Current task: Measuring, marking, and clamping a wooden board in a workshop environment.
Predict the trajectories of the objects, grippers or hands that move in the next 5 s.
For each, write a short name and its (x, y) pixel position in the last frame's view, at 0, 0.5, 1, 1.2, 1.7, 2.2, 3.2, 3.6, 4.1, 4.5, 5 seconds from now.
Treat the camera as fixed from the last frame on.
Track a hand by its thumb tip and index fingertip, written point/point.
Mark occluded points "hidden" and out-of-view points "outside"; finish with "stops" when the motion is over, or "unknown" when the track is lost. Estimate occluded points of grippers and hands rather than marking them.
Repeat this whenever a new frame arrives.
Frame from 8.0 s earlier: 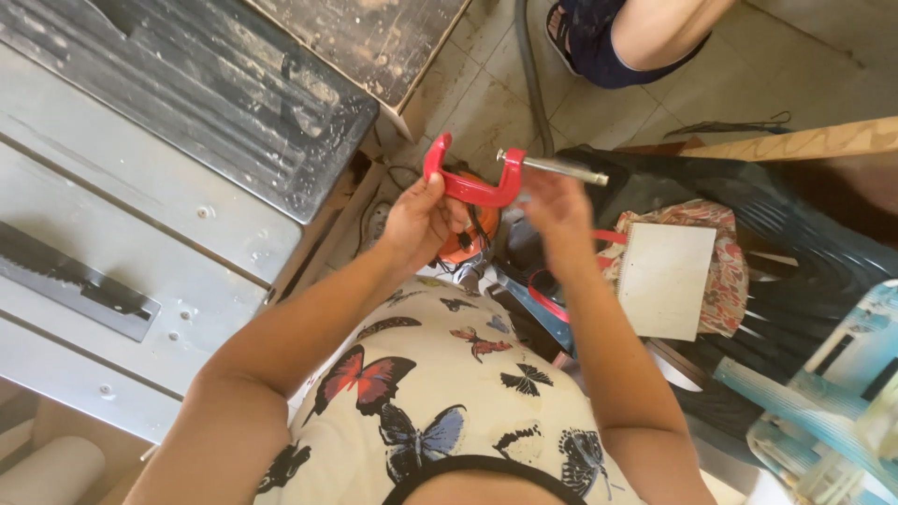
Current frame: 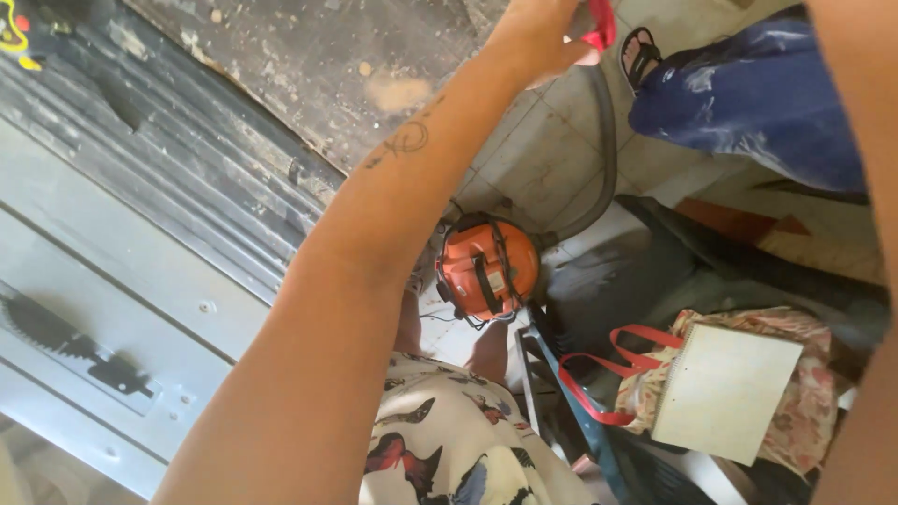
red C-clamp: (602, 24) (600, 26) (605, 28) (604, 20) (626, 42) (626, 42) (626, 42) (626, 42) hidden hidden hidden
left hand: (583, 46)/(595, 22) (597, 60)/(596, 8) (612, 58)/(593, 24) (603, 59)/outside (581, 150)/(547, 64) (331, 442)/(324, 438) outside outside outside outside outside

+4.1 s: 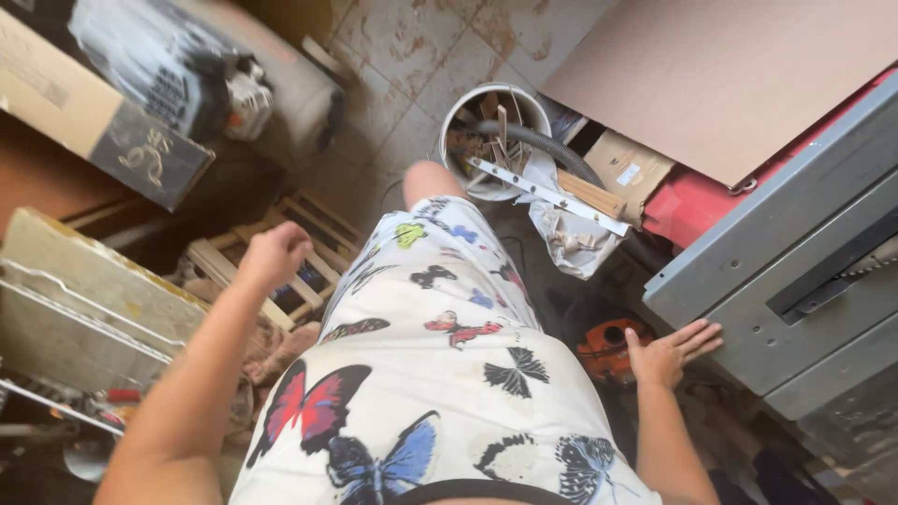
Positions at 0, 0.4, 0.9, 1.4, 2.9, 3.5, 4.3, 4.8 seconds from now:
left hand: (307, 245)/(306, 239) (250, 263)/(247, 264) outside outside unknown
right hand: (629, 333)/(705, 322) (590, 362)/(661, 362) (394, 353)/(398, 367) (120, 9)/(131, 33) unknown

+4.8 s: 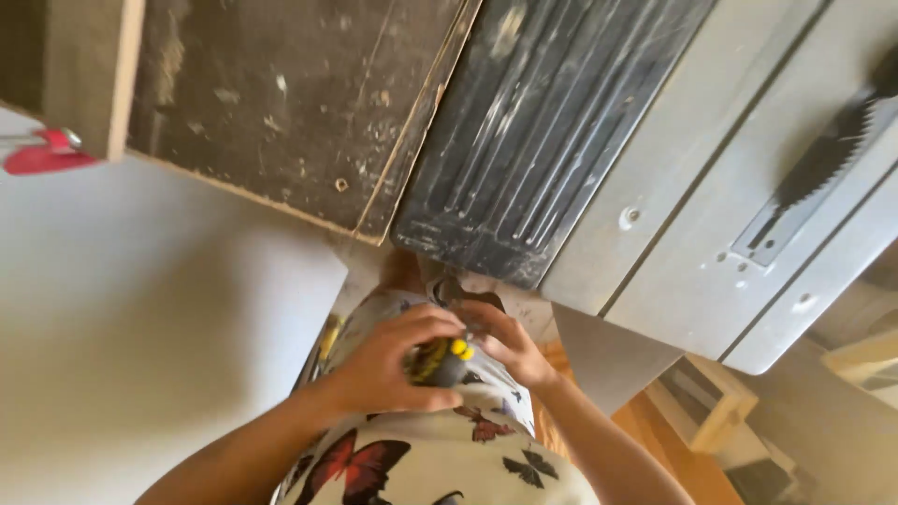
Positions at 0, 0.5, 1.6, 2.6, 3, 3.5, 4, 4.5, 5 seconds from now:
black and yellow tape measure: (438, 362) (601, 360) (687, 367) (763, 367) (744, 330) (799, 324) (807, 288) (814, 283) outside
left hand: (454, 400)/(463, 338) (603, 395)/(602, 348) (671, 355)/(656, 330) (399, 139)/(398, 150) (550, 172)/(545, 180) (424, 55)/(424, 51) (391, 22)/(388, 47) (393, 20)/(389, 42) outside
right hand: (480, 346)/(459, 305) (563, 383)/(566, 307) (694, 412)/(669, 302) (747, 342)/(731, 332) (729, 303)/(715, 312) (779, 288)/(772, 300) (802, 252)/(793, 261) (809, 247)/(796, 255) (891, 206)/(872, 222)

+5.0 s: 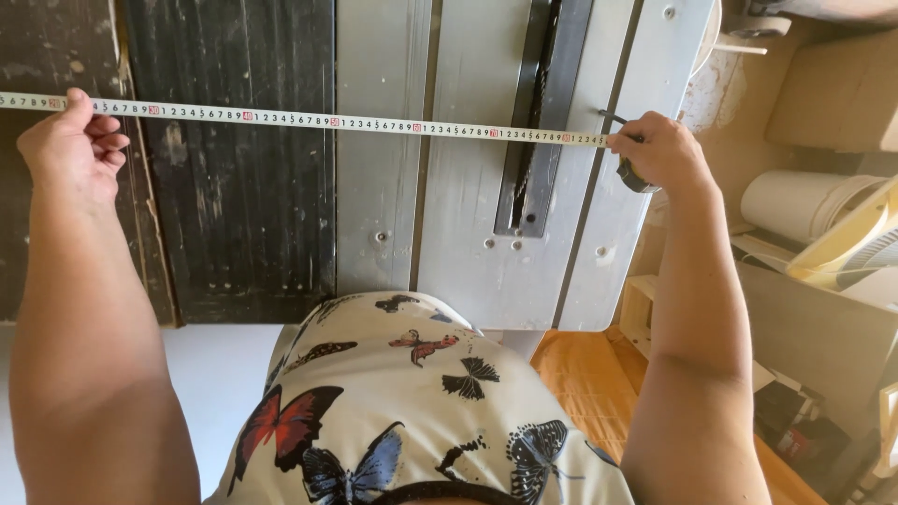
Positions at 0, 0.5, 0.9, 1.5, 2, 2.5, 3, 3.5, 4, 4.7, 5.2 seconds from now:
black and yellow tape measure: (636, 171) (642, 134) (640, 133) (637, 131) (637, 130) (596, 195) (441, 285) (334, 333) (314, 360) (266, 355) (258, 358)
left hand: (89, 89)/(97, 108) (64, 48)/(85, 71) (57, 37)/(87, 63) (57, 34)/(79, 56) (57, 32)/(75, 53) (209, 74)/(219, 76) (309, 296)/(299, 272) unknown
right hand: (613, 138)/(615, 155) (614, 104)/(617, 127) (614, 102)/(615, 125) (612, 100)/(613, 122) (610, 99)/(612, 120) (566, 172)/(571, 170) (415, 250)/(417, 267) (325, 316)/(320, 318) (303, 325)/(302, 334) (252, 312)/(250, 329) (245, 313)/(244, 334)

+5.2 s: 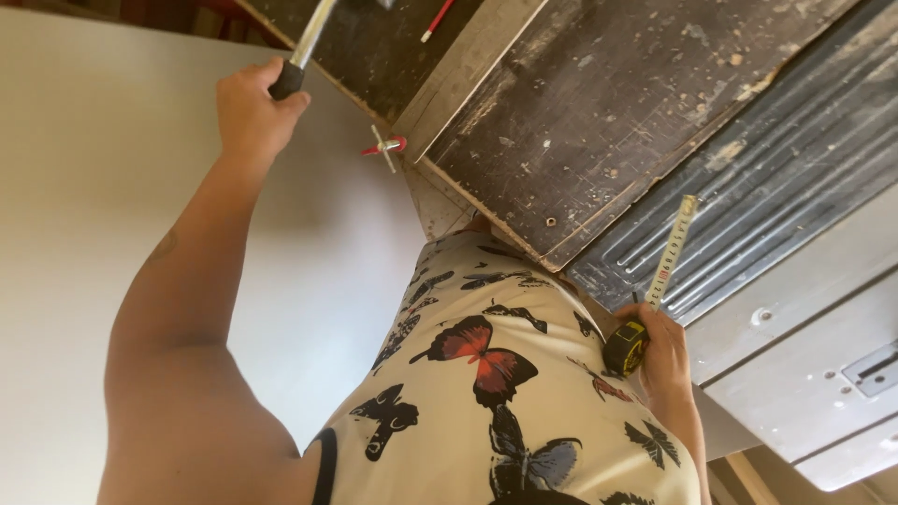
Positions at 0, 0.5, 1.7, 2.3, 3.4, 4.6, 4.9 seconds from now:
black and yellow tape measure: (626, 346) (663, 364) outside outside (880, 392) (744, 307) (747, 297)
claw hammer with black grip: (295, 70) (297, 44) stops
left hand: (302, 95)/(290, 82) (540, 194)/(553, 170) (590, 72)/(595, 63) (542, 58)/(551, 55) (580, 70)/(579, 72) (663, 256)/(656, 248) (426, 164)/(415, 161)
right hand: (642, 305)/(618, 318) (664, 317)/(646, 330) outside outside (881, 367)/(868, 353) (744, 276)/(741, 280) (753, 264)/(760, 262)

